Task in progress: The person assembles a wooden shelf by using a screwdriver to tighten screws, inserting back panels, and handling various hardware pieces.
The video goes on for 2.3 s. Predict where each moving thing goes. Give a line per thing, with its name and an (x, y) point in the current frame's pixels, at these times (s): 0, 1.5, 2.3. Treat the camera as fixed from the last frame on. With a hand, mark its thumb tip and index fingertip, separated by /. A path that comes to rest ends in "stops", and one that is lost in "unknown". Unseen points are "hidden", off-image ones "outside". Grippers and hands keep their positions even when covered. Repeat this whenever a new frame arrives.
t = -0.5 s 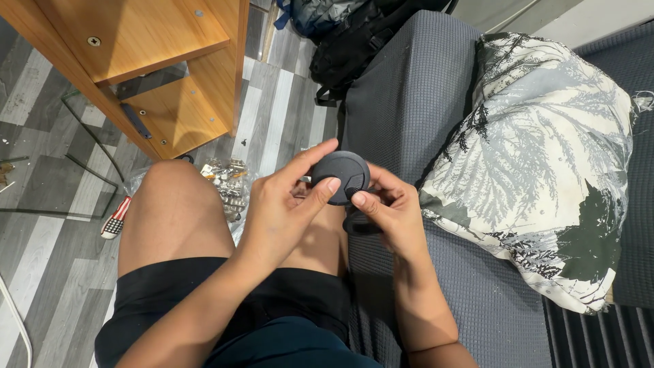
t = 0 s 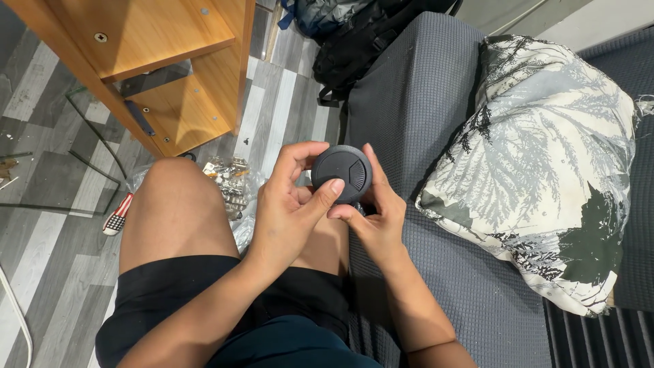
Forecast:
round black plastic cable grommet: (341, 174) (327, 191) (324, 194)
left hand: (337, 182)/(325, 146) (338, 184)/(342, 174) (339, 185)/(333, 159)
right hand: (328, 211)/(374, 145) (329, 225)/(343, 163) (326, 226)/(337, 165)

